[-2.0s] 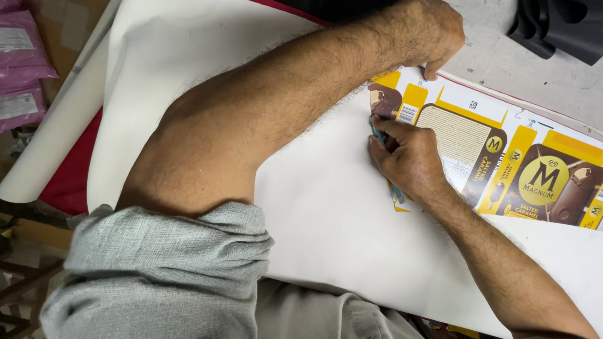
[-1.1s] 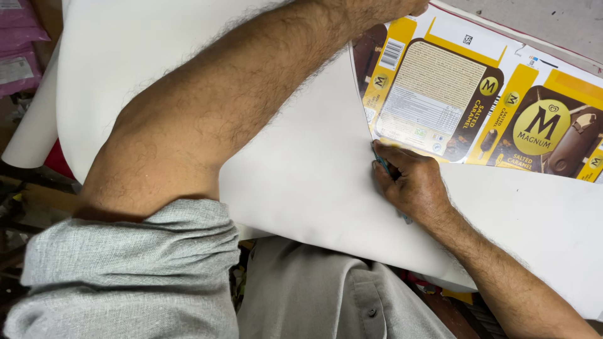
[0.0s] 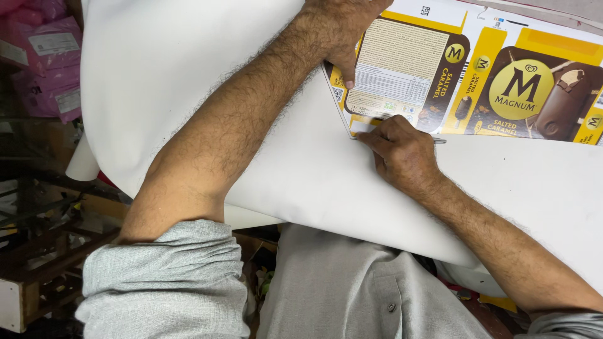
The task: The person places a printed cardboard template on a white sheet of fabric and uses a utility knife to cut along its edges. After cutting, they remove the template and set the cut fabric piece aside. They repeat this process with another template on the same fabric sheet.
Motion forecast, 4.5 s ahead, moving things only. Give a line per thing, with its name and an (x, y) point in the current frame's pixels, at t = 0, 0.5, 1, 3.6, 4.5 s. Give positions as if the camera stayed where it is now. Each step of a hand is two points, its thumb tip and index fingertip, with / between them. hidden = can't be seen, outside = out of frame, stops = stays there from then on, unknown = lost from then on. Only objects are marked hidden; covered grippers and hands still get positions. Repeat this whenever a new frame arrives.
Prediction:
teal utility knife: (435, 140) (457, 152) outside hidden hidden
wide Magnum-printed cardboard template with tan back: (490, 80) (494, 89) (454, 96) outside outside
left hand: (349, 87)/(382, 10) (335, 101)/(384, 8) (328, 105)/(365, 17) (264, 106)/(258, 69) (292, 25)/outside
right hand: (374, 143)/(361, 136) (405, 153)/(391, 143) (535, 160)/(521, 150) outside (518, 101)/(524, 93)

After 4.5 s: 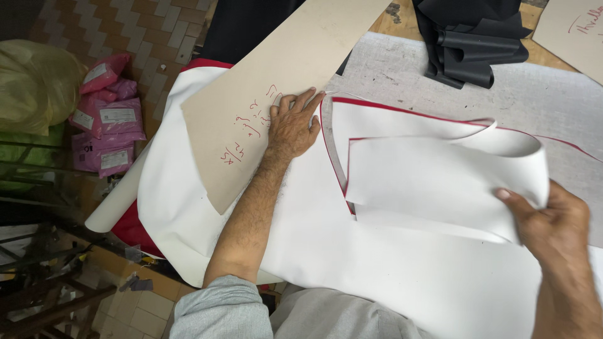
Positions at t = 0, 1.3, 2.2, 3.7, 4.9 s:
wide Magnum-printed cardboard template with tan back: (269, 94) (269, 94) (269, 94) (269, 94) (270, 81)
cut white fabric panel: (452, 179) outside (554, 221) (416, 202) hidden
thin red-and-white fabric strip: (537, 135) (537, 135) (341, 201) (418, 122) (406, 98)
left hand: (313, 123)/(321, 96) (341, 119)/(327, 71) (316, 201)/(311, 212) (424, 217)/(422, 188) (294, 143)/(271, 113)
right hand: (508, 198)/(512, 191) outside/(596, 140) outside (457, 120)/(453, 128) (556, 35)/(533, 14)

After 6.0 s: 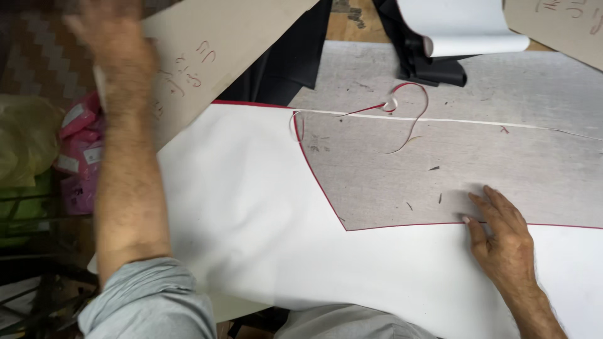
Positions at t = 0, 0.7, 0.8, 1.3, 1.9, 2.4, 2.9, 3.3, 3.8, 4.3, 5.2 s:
wide Magnum-printed cardboard template with tan back: (212, 47) (213, 67) stops
large white fabric sheet with red backing: (330, 264) (325, 269) (325, 269) (327, 270) (329, 277) (340, 284) (361, 301) (373, 312) (386, 304) (386, 263) (386, 242)
thin red-and-white fabric strip: (396, 99) (389, 97) (386, 98) (381, 100) (388, 211) outside hidden hidden hidden hidden hidden
stack of tan cardboard patterns: (561, 24) (561, 24) (561, 24) (561, 24) (561, 24) (561, 24) (561, 24) (561, 24) (561, 24) (561, 24) outside
left hand: (158, 41)/(143, 0) (294, 124)/(277, 104) (293, 123)/(275, 104) (291, 124)/(279, 116) (279, 132)/(270, 126) (258, 181)/(255, 175) (247, 206)/(247, 182) (209, 224)/(214, 215) (153, 142)/(151, 134) (264, 111)/(257, 106) (450, 276)/(436, 204)
right hand: (464, 219)/(470, 196) (305, 128)/(301, 128) (293, 120)/(290, 120) (291, 119)/(296, 133) (447, 305)/(443, 309) outside outside outside outside outside outside

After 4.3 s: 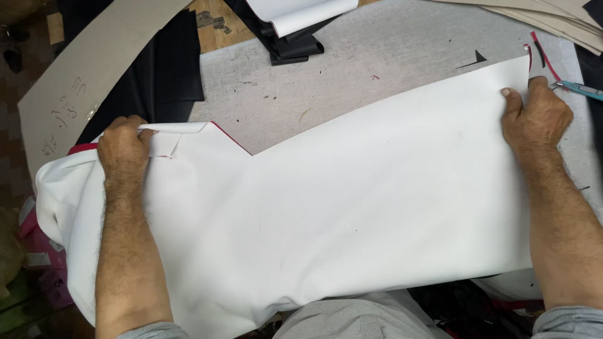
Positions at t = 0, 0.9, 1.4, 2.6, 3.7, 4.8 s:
large white fabric sheet with red backing: (292, 221) (303, 206) (291, 264) stops
tapered Magnum-printed cardboard template: hidden hidden hidden (353, 198) (369, 162) (380, 160)
stack of tan cardboard patterns: (542, 13) outside outside outside stops
left hand: (151, 128)/(142, 126) (368, 214)/(335, 155) (370, 216)/(334, 153) (230, 217)/(236, 193) (281, 188)/(268, 158) (275, 183)/(257, 163)
right hand: (504, 90)/(524, 98) outside outside (427, 228)/(430, 212) (532, 92)/(525, 74) unknown

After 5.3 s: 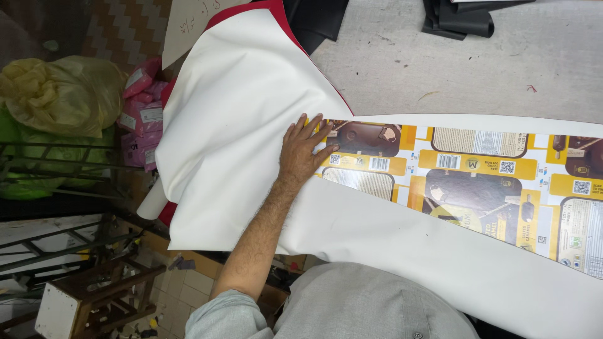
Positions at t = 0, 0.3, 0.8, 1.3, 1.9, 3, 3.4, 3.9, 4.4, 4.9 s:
teal utility knife: outside outside outside outside outside outside outside (570, 157) (452, 116) hidden
tapered Magnum-printed cardboard template: (466, 179) (471, 181) (465, 187) (467, 186) (469, 187) (481, 187) (479, 189) (469, 182) (430, 178) (416, 173)
left hand: (338, 149)/(330, 126) (337, 150)/(330, 128) (338, 161)/(325, 132) (336, 159)/(323, 131) (337, 159)/(325, 130) (367, 188)/(329, 125) (369, 187)/(332, 125) (366, 184)/(328, 125) (359, 183)/(322, 124) (351, 178)/(302, 124)

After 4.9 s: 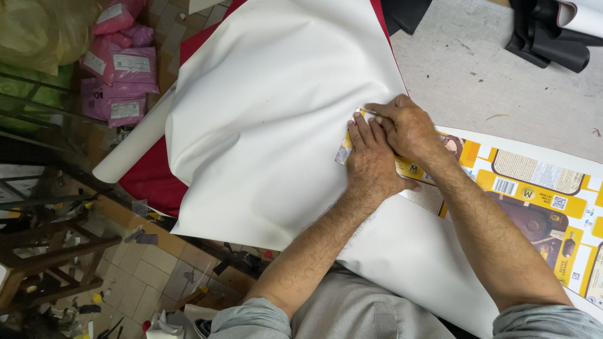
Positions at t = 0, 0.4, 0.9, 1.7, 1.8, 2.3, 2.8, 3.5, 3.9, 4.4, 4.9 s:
teal utility knife: hidden hidden hidden (453, 131) (473, 138) (559, 173) outside hidden hidden outside outside
tapered Magnum-printed cardboard template: (509, 202) (501, 201) (504, 194) (520, 202) (523, 203) (541, 210) (538, 217) (551, 216) (557, 208) (569, 215) (539, 207)
left hand: (417, 191)/(372, 121) (420, 189)/(368, 117) (421, 188)/(372, 119) (421, 192)/(371, 123) (420, 192)/(370, 125) (423, 195)/(377, 126) (428, 199)/(384, 130) (536, 255)/(588, 205) (540, 253)/(588, 205) (602, 258)/outside outside
right hand: (378, 117)/(372, 108) (369, 111)/(371, 108) (370, 109)/(372, 107) (399, 124)/(398, 118) (416, 131)/(416, 124) (505, 155)/(497, 150) (596, 185)/(592, 178) outside outside outside outside

